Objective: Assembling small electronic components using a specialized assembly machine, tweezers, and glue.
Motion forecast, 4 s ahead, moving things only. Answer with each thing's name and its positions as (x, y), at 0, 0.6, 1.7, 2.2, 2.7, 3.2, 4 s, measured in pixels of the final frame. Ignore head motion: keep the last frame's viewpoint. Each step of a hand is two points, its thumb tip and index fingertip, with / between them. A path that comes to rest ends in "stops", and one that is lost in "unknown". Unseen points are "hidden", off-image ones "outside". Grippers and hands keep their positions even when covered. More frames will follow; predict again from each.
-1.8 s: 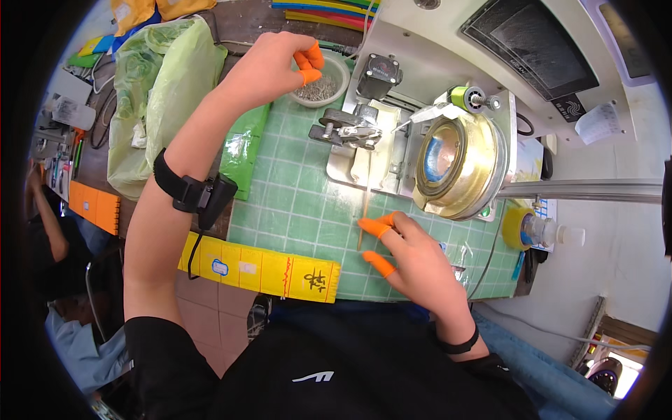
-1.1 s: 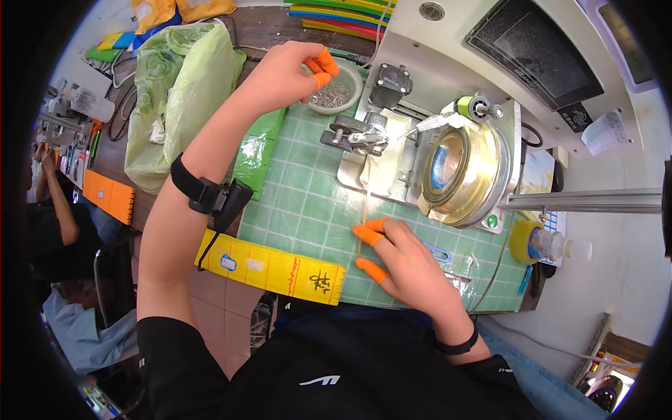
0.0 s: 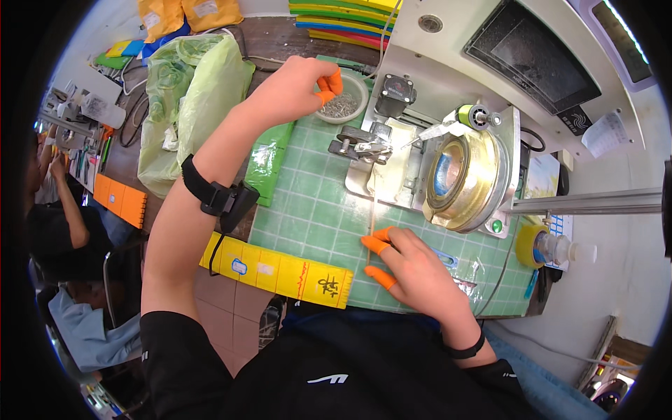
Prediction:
left hand: (326, 93)/(332, 87) (323, 81)/(334, 78) (322, 90)/(338, 81) (344, 244)/(350, 223) (337, 283)/(325, 263) (370, 295)/(364, 279) (364, 147)/(373, 136)

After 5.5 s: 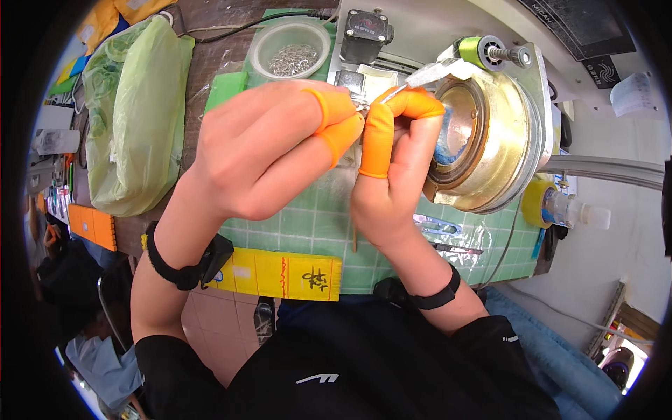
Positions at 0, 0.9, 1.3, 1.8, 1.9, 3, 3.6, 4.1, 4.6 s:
left hand: (319, 146)/(339, 117) (280, 135)/(300, 93) (267, 169)/(283, 153) (446, 304)/(475, 277) (487, 328)/(513, 304) unknown
right hand: (369, 115)/(379, 108) (403, 175)/(366, 183) (432, 291)/(410, 286) unknown

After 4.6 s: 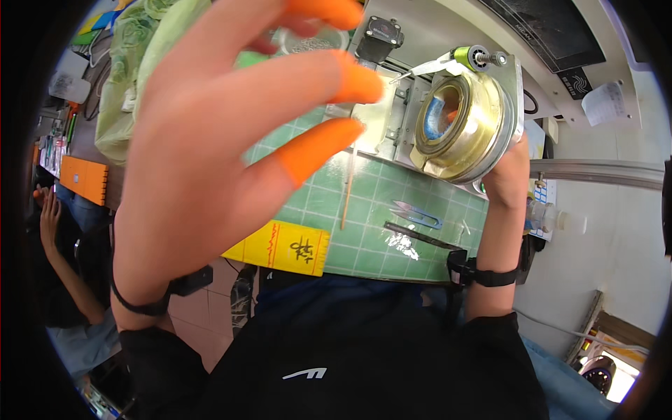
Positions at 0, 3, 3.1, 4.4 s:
left hand: (313, 118)/(358, 80) (329, 72)/(328, 68) stops
right hand: (466, 128)/(462, 114) (540, 178)/(540, 171) (541, 179)/(541, 171) (523, 171)/(520, 170)

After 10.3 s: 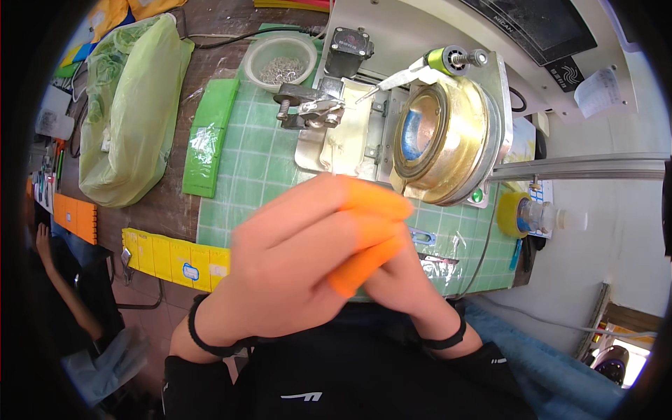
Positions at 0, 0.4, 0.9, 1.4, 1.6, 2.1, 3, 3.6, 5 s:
thin wooden stick: (332, 213) (332, 213) (367, 201) (390, 208) (363, 201) (347, 227) stops
left hand: (377, 242)/(388, 226) (314, 251)/(316, 242) (314, 241)/(310, 229) (313, 241)/(309, 231) (313, 238)/(313, 228) (306, 260)/(306, 254) (244, 56)/(263, 52) (242, 64)/(255, 60) (297, 73)/(305, 68)
right hand: (345, 247)/(339, 220) (344, 251)/(335, 228) (358, 229)/(361, 189) (386, 268)/(388, 236) (356, 260)/(364, 217) (460, 233)/(478, 203) outside outside unknown

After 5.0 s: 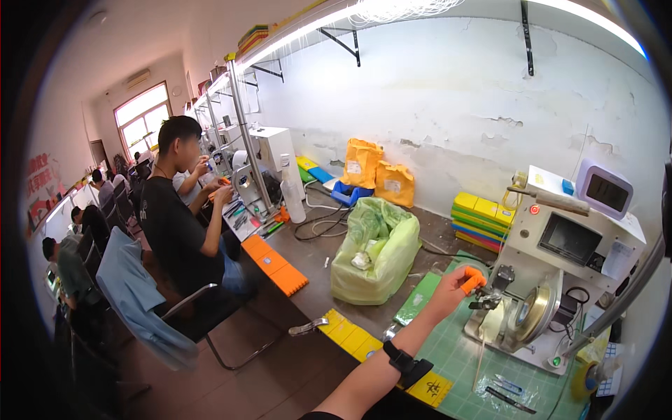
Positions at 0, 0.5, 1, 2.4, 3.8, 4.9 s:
left hand: (477, 281)/(481, 280) (482, 275)/(484, 278) (471, 271)/(476, 271) (427, 254)/(437, 250) (430, 269)/(439, 258) (486, 291)/(492, 284)

